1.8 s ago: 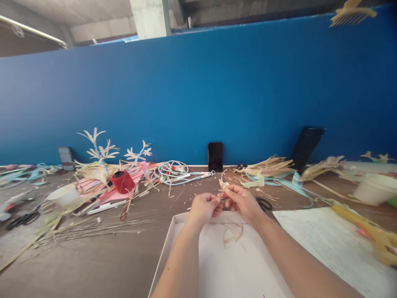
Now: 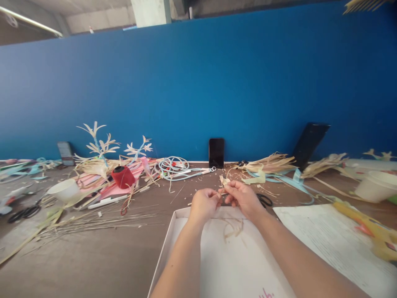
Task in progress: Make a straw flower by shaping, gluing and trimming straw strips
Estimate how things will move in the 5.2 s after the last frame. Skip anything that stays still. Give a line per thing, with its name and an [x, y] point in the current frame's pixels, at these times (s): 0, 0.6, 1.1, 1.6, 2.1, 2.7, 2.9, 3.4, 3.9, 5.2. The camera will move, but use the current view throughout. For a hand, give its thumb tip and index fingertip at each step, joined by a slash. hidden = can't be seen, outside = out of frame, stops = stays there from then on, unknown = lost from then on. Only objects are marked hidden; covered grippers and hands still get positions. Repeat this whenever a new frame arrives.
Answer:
left hand: [220, 194]/[221, 201] [222, 197]/[222, 195] [222, 194]/[221, 192] [219, 197]/[216, 186] [220, 198]/[225, 196] [218, 194]/[221, 195] [221, 193]/[222, 195] [226, 190]/[226, 193] [227, 191]/[227, 193] [229, 193]/[229, 196]
right hand: [225, 186]/[226, 188] [225, 185]/[226, 188] [222, 187]/[224, 190] [225, 190]/[227, 192] [228, 195]/[231, 198] [225, 187]/[227, 191] [227, 181]/[226, 185] [228, 182]/[223, 181] [228, 182]/[224, 182] [227, 182]/[230, 188]

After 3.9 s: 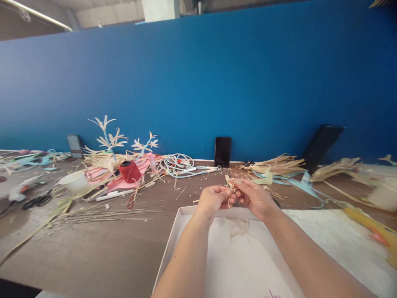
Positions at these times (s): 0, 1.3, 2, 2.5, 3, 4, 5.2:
left hand: [235, 190]/[234, 193] [237, 192]/[236, 196] [233, 197]/[234, 199] [242, 197]/[237, 193] [235, 193]/[236, 197] stops
right hand: [236, 181]/[231, 181] [235, 181]/[237, 187] [235, 180]/[236, 187] [234, 182]/[235, 187] [236, 180]/[237, 187] [239, 178]/[236, 183] [239, 178]/[234, 184]

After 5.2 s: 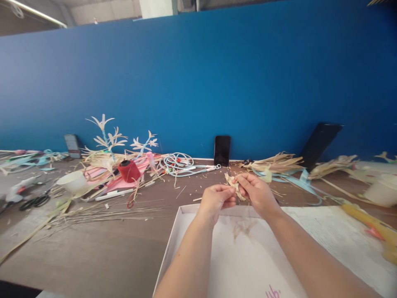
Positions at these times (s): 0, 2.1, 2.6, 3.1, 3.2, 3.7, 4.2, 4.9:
yellow hot glue gun: [375, 227] hidden [362, 188] [297, 194] [284, 196] [270, 195] [267, 195] [267, 194]

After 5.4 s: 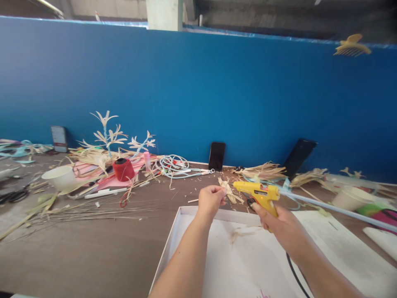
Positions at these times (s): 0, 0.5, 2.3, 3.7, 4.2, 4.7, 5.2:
yellow hot glue gun: [261, 193] [263, 191] [304, 203] [344, 230] stops
right hand: [256, 202]/[265, 221] [257, 201]/[265, 218] [293, 210]/[294, 216] unknown

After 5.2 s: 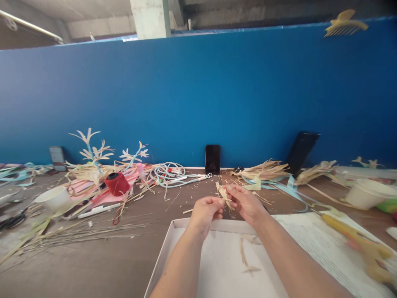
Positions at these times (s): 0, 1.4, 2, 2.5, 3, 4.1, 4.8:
right hand: [228, 187]/[223, 188] [228, 189]/[228, 193] [226, 187]/[228, 193] [226, 187]/[228, 194] [234, 183]/[230, 180] [228, 189]/[224, 188] [227, 191]/[224, 192]

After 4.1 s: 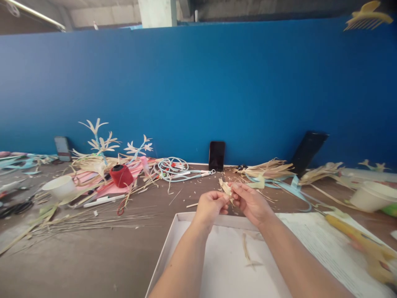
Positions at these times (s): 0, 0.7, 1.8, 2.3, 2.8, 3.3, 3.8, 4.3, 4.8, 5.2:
right hand: [234, 186]/[229, 184] [233, 187]/[229, 188] [236, 184]/[231, 182] [234, 186]/[234, 190] [233, 184]/[236, 191] [234, 184]/[235, 191] [234, 183]/[236, 190] [234, 183]/[235, 190] [233, 184]/[235, 190] [232, 184]/[228, 184]

